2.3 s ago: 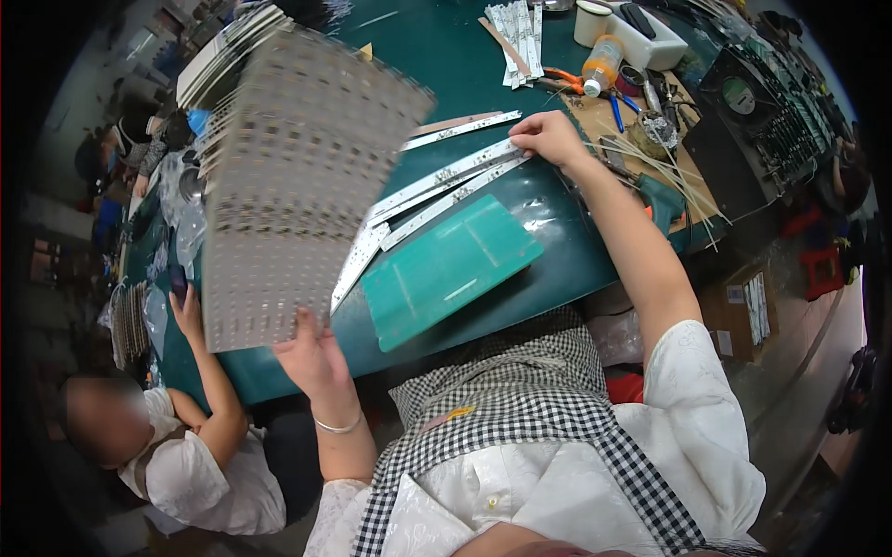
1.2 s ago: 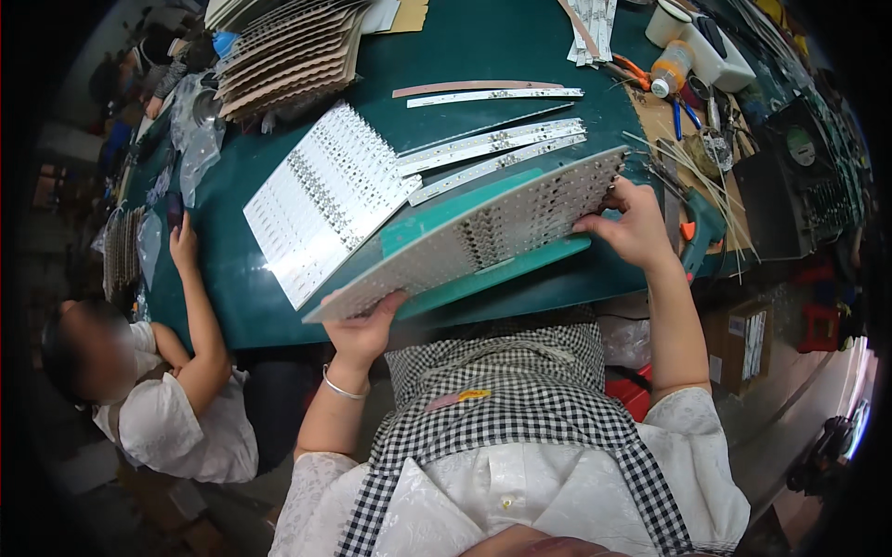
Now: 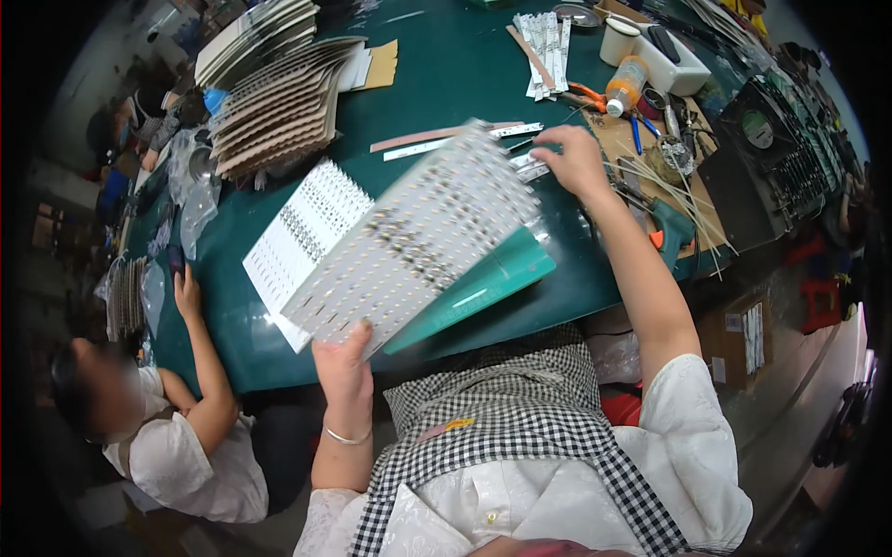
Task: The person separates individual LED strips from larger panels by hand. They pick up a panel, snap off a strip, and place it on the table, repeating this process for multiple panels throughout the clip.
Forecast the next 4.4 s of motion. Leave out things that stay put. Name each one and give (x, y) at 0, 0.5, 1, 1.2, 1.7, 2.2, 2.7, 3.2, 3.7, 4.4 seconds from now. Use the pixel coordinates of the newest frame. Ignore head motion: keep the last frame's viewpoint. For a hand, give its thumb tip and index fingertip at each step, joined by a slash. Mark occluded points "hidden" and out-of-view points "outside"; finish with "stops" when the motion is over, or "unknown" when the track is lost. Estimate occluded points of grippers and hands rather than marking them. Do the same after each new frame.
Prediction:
white LED strip panel: (418, 237) (443, 252) (448, 265) (456, 280) (366, 219) (404, 239) (442, 269) (468, 292) (282, 203) (445, 276)
single white LED strip: hidden hidden hidden hidden (459, 299) (516, 156) (457, 186) (457, 186) (457, 186) hidden
single white LED strip: hidden hidden hidden hidden hidden hidden hidden hidden (461, 279) (456, 185)
left hand: (364, 323)/(338, 297) (386, 309)/(371, 280) (385, 322)/(361, 293) (392, 330)/(381, 319) (307, 340)/(311, 322) (348, 322)/(326, 300) (378, 322)/(361, 295) (396, 338)/(392, 328) (286, 333)/(259, 317) (384, 327)/(365, 298)
right hand: (538, 149)/(539, 141) (543, 245)/(537, 216) (541, 248)/(535, 215) (548, 250)/(545, 223) (556, 251)/(555, 240) (533, 153)/(535, 145) (542, 247)/(534, 215) (549, 249)/(550, 235) (552, 226)/(550, 217) (534, 239)/(527, 216)

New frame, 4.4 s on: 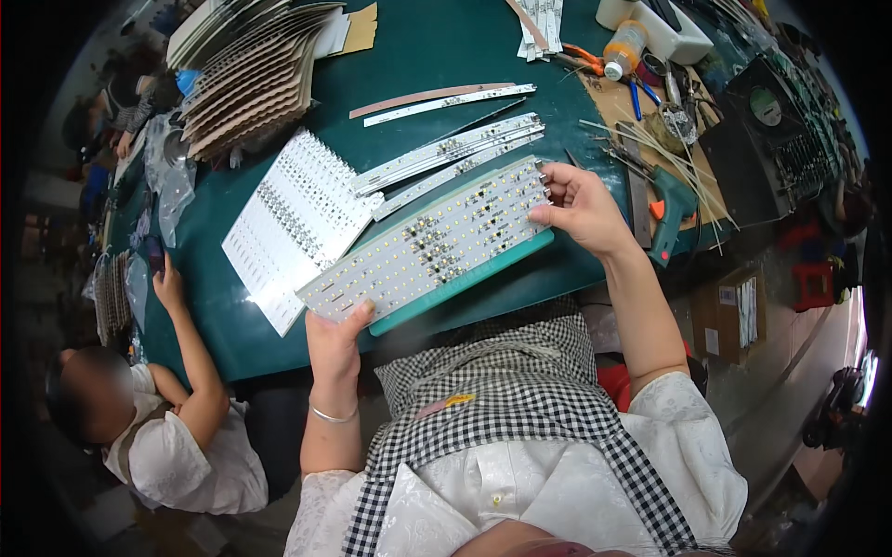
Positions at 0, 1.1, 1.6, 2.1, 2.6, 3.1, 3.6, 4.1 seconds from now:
white LED strip panel: (435, 246) (449, 268) (341, 170) (440, 241) (441, 245) (453, 254) (380, 217) (425, 225)
single white LED strip: hidden hidden hidden hidden hidden hidden (451, 266) (442, 150)
left hand: (370, 303)/(349, 272) (345, 304)/(340, 303) (294, 296)/(272, 276) (359, 291)/(339, 258) (376, 294)/(352, 263) (377, 309)/(372, 305) (327, 302)/(322, 296) (356, 295)/(343, 281)
right hand: (531, 206)/(523, 180) (541, 208)/(542, 197) (527, 118)/(527, 114) (537, 209)/(526, 164) (539, 204)/(529, 170) (548, 211)/(552, 188) (547, 206)/(546, 192) (531, 129)/(527, 115)

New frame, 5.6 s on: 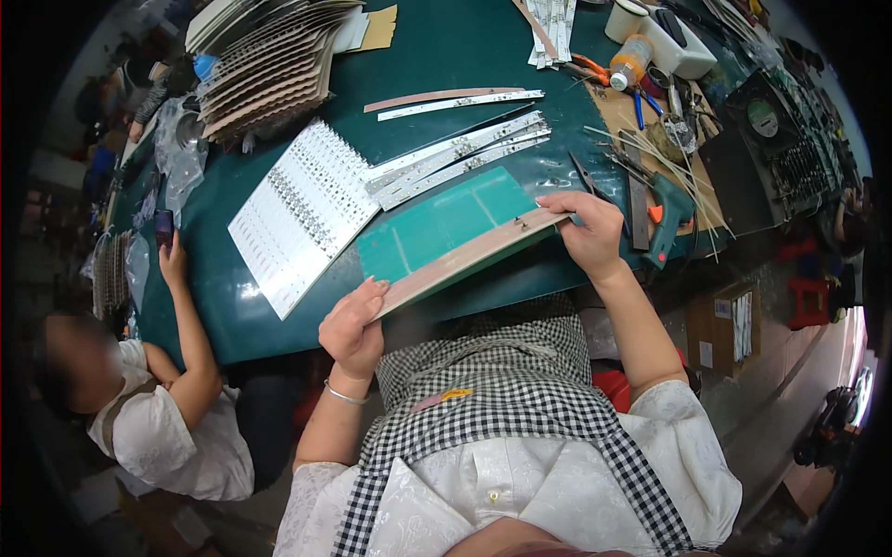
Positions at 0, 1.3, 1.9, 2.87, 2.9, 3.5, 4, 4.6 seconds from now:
white LED strip panel: (467, 258) (458, 254) (462, 253) (472, 165) (465, 160) (349, 142) (363, 112) (421, 221)
pink-backed LED strip: hidden hidden hidden (381, 184) (381, 184) (385, 182) (422, 98) (440, 109)
left hand: (378, 296)/(378, 300) (377, 294)/(374, 285) (367, 294)/(370, 284) (370, 266)/(378, 256) (364, 266)/(373, 257) (301, 283)/(313, 277) (334, 268)/(347, 268) (342, 293)/(294, 265)
right hand: (557, 207)/(552, 198) (544, 213)/(542, 195) (554, 209)/(550, 197) (510, 184)/(511, 160) (504, 195)/(503, 172) (463, 174)/(466, 174) (493, 113)/(487, 100) (515, 188)/(505, 187)

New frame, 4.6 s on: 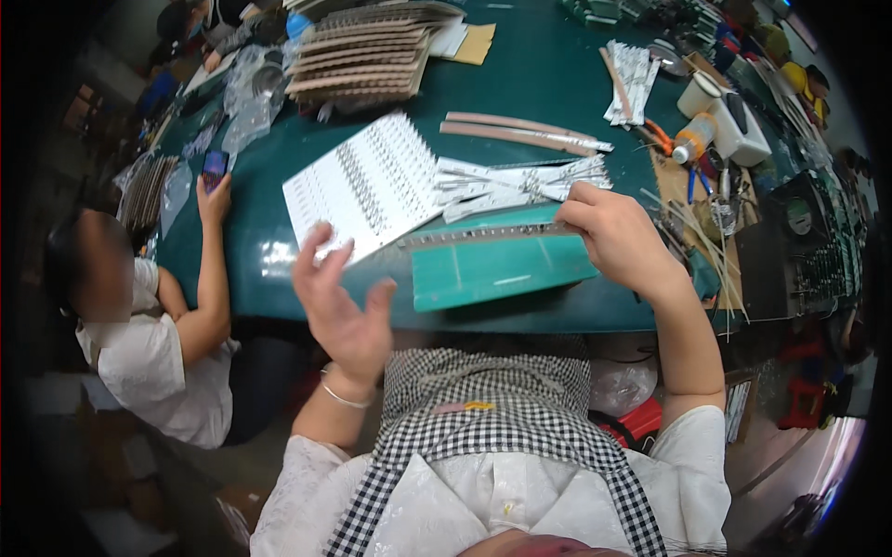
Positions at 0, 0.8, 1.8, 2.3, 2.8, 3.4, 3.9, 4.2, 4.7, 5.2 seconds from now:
white LED strip panel: (485, 233) (486, 278) (506, 281) (507, 284) (493, 288) (458, 268) (479, 272) (571, 232) (515, 154) (515, 154)
thin beige panel edge strip: hidden hidden hidden hidden hidden hidden hidden (459, 305) (422, 322) (541, 314)
left hand: (401, 276)/(369, 235) (418, 294)/(423, 283) (421, 299)/(425, 290) (432, 316)/(429, 293) (425, 316)/(417, 279) (420, 275)/(421, 260) (452, 254)/(458, 254) (405, 230)/(409, 237) (391, 243)/(392, 249) (515, 248)/(520, 236)
right hand: (576, 227)/(568, 224) (562, 259)/(551, 251) (591, 280)/(591, 256) (584, 285)/(590, 261) (591, 271)/(591, 262) (579, 276)/(578, 279) (524, 326)/(520, 319) (557, 255)/(549, 252) (511, 146)/(498, 157) (544, 294)/(544, 279)

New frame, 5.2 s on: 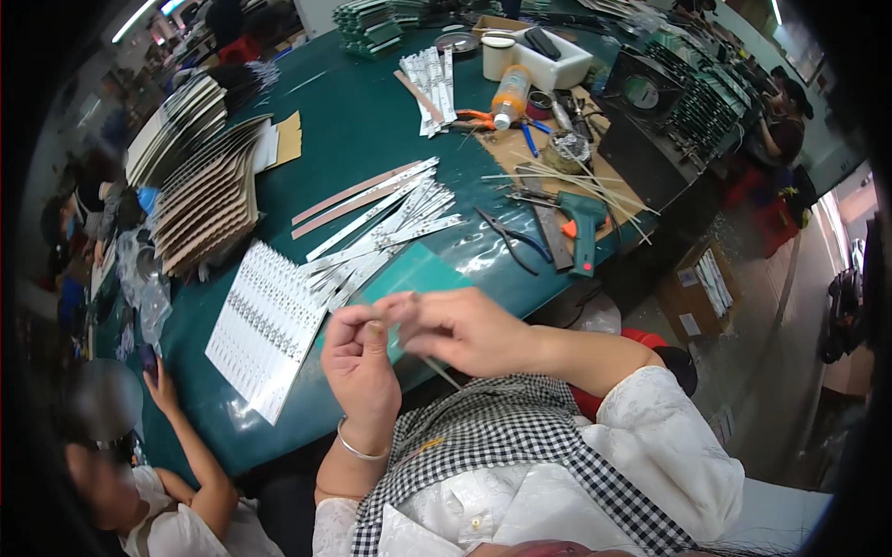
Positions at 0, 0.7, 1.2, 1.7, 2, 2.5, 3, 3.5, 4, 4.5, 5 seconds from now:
white LED strip panel: (262, 326) (262, 326) (262, 326) (262, 326) (262, 326) (215, 350) (204, 323) (298, 286) (335, 278) (337, 271) (410, 327)
thin beige panel edge strip: (425, 358) (601, 185) hidden hidden hidden hidden hidden hidden hidden hidden hidden
left hand: (365, 324)/(370, 308) (261, 383)/(260, 378) (271, 401)/(238, 392) (247, 407)/(233, 398) (238, 413)/(230, 401) (232, 429)/(221, 414) (213, 423)/(201, 404) (264, 377)/(247, 363) (310, 360)/(293, 334) (317, 368)/(305, 351) (352, 390)/(343, 379)
right hand: (420, 339)/(414, 327) (591, 170)/(590, 164) (431, 221)/(420, 210) (359, 254)/(351, 248) (302, 269)/(304, 252) (256, 285)/(242, 270) (407, 242)/(371, 210) (412, 211)/(401, 200) (465, 259)/(455, 244) (472, 260)/(474, 244) (478, 297)/(473, 270)

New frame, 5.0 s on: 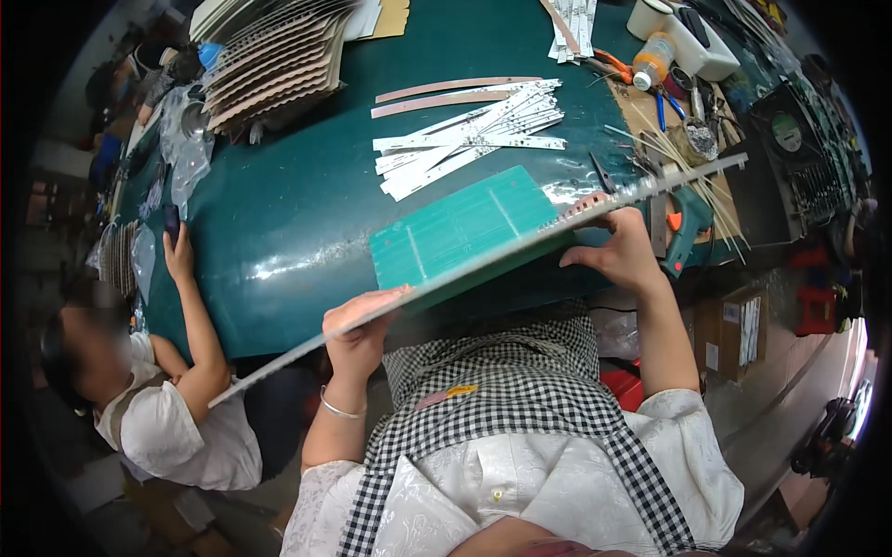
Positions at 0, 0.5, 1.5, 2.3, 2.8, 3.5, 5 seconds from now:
white LED strip panel: (488, 258) (513, 371) (326, 68) (408, 160) (426, 174) (473, 230) (419, 171)
left hand: (397, 308)/(392, 294) (409, 332)/(414, 318) (347, 250)/(327, 217) (375, 281)/(365, 255) (387, 289)/(377, 264) (394, 304)/(384, 290) (386, 290)/(376, 268)
right hand: (567, 250)/(573, 219) (571, 241)/(574, 219) (739, 201)/(733, 199) (557, 199)/(548, 165) (565, 210)/(567, 191) (565, 216)/(565, 199) (555, 179)/(543, 134)

